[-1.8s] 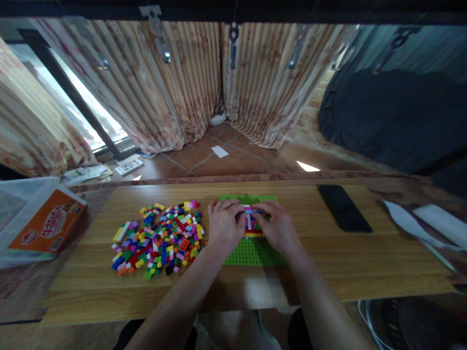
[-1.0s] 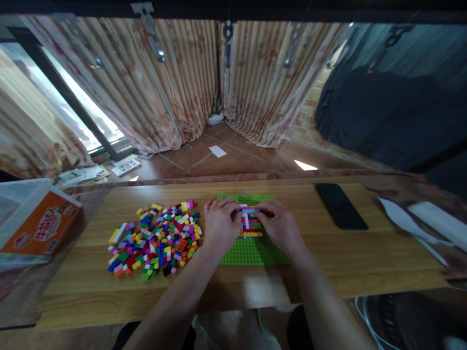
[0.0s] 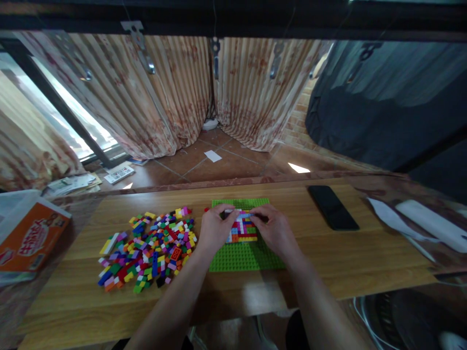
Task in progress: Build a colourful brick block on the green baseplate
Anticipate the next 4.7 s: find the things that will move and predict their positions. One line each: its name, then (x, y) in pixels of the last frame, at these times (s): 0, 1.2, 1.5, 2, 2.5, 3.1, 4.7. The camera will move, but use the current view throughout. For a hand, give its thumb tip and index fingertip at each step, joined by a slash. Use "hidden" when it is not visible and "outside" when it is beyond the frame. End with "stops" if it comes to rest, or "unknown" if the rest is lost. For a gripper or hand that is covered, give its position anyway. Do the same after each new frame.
green baseplate with colourful brick block: (244, 237) (244, 237) (244, 237) (244, 237) (244, 237) (244, 237) (238, 227)
left hand: (237, 212)/(236, 210) (237, 213)/(237, 211) (237, 213)/(236, 211) (237, 212)/(236, 211) (238, 212)/(237, 213) (230, 210)/(235, 207) (212, 218)/(214, 211)
right hand: (253, 216)/(248, 216) (249, 215)/(247, 215) (249, 214)/(248, 214) (248, 215)/(249, 216) (242, 210)/(246, 213) (253, 205)/(249, 208) (242, 221)/(255, 204)

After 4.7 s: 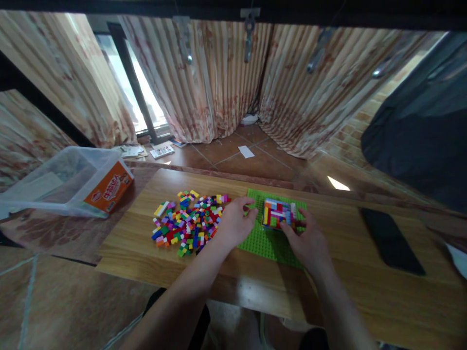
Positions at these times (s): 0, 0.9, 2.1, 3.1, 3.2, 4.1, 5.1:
green baseplate with colourful brick block: (274, 227) (276, 229) (276, 229) (276, 229) (276, 229) (278, 227) (286, 228)
small orange brick: hidden hidden (241, 217) (310, 222) (310, 222) (303, 222) (318, 221)
left hand: (255, 211)/(256, 204) (214, 184)/(219, 181) (230, 189)/(231, 188) (266, 220)/(269, 214) (267, 221)/(269, 214) (267, 222)/(270, 214) (277, 212)/(277, 202)
right hand: (283, 221)/(297, 209) (286, 221)/(301, 207) (242, 221)/(237, 216) (303, 223)/(302, 222) (302, 224)/(299, 223) (295, 220)/(298, 224) (306, 220)/(301, 223)

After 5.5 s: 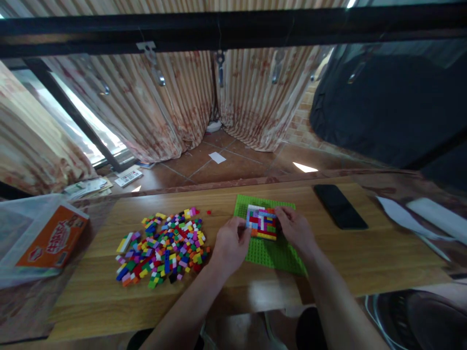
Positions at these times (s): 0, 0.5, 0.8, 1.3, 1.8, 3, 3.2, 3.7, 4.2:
green baseplate with colourful brick block: (267, 233) (247, 243) stops
small red brick: (209, 212) (208, 214) (215, 213) (227, 209) (243, 215) (246, 217) stops
left hand: (250, 231)/(251, 229) (203, 216)/(208, 213) (206, 216)/(211, 218) (227, 212)/(231, 212) (240, 219)/(246, 217) (227, 217)/(230, 215) stops
right hand: (276, 208)/(271, 214) (257, 215)/(257, 219) (251, 217)/(251, 220) (257, 211)/(255, 216) (246, 214)/(240, 212) (246, 216)/(246, 216) stops

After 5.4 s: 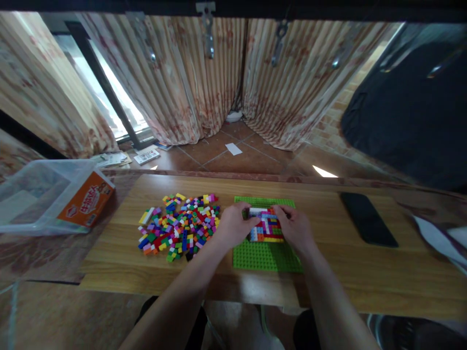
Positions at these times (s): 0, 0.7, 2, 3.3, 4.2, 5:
long white brick: (148, 215) (148, 215) hidden (247, 207) (271, 204) (282, 207)
left hand: (258, 219)/(254, 212) (213, 200)/(217, 191) (152, 220)/(152, 217) (247, 208)/(244, 207) (231, 196)/(225, 213) (217, 212)/(211, 215)
right hand: (276, 207)/(270, 211) (273, 209)/(269, 214) (273, 211)/(271, 215) (241, 215)/(241, 220) (269, 207)/(267, 211) (289, 208)/(283, 211)

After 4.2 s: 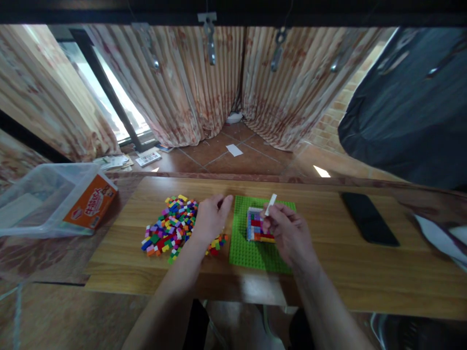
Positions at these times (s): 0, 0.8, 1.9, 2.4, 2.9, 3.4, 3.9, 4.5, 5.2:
long white brick: (271, 204) (282, 207) (270, 219) (271, 221) (270, 219) (266, 218) (267, 217) (265, 217) (263, 217)
left hand: (232, 197)/(225, 213) (217, 213)/(212, 216) (260, 222)/(263, 224) (259, 223)/(262, 223) (262, 224)/(263, 224) (257, 221)/(257, 221) (257, 219)/(258, 220) stops
right hand: (269, 208)/(267, 212) (288, 209)/(283, 212) (278, 219)/(277, 222) (277, 226)/(278, 222) (277, 221)/(277, 223) (274, 218)/(273, 221) (280, 210)/(277, 218) (272, 214)/(277, 216) (270, 215)/(277, 218)

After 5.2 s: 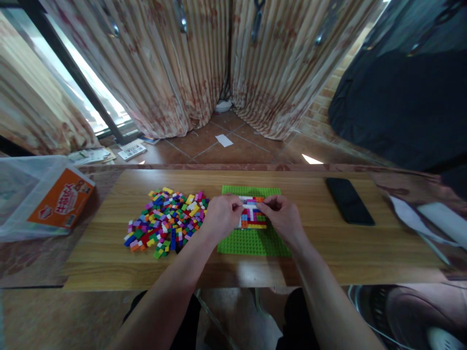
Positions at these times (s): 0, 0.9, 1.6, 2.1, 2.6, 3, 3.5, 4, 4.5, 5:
small blue brick: hidden hidden hidden hidden hidden hidden hidden (250, 198) (262, 207) (261, 206)
left hand: (240, 207)/(243, 212) (188, 176)/(192, 178) (163, 174)/(168, 177) (157, 172)/(161, 178) (155, 172)/(159, 178) (157, 172)/(159, 178) (159, 173)/(160, 178) (190, 184)/(193, 184) (236, 207)/(239, 207) (237, 213)/(238, 206)
right hand: (256, 203)/(263, 206) (262, 198)/(260, 203) (201, 219)/(194, 216) (167, 255)/(171, 230) (180, 243)/(180, 228) (179, 243)/(175, 236) (175, 234)/(174, 234) (257, 200)/(252, 202) (264, 207)/(264, 215) (258, 208)/(261, 208)

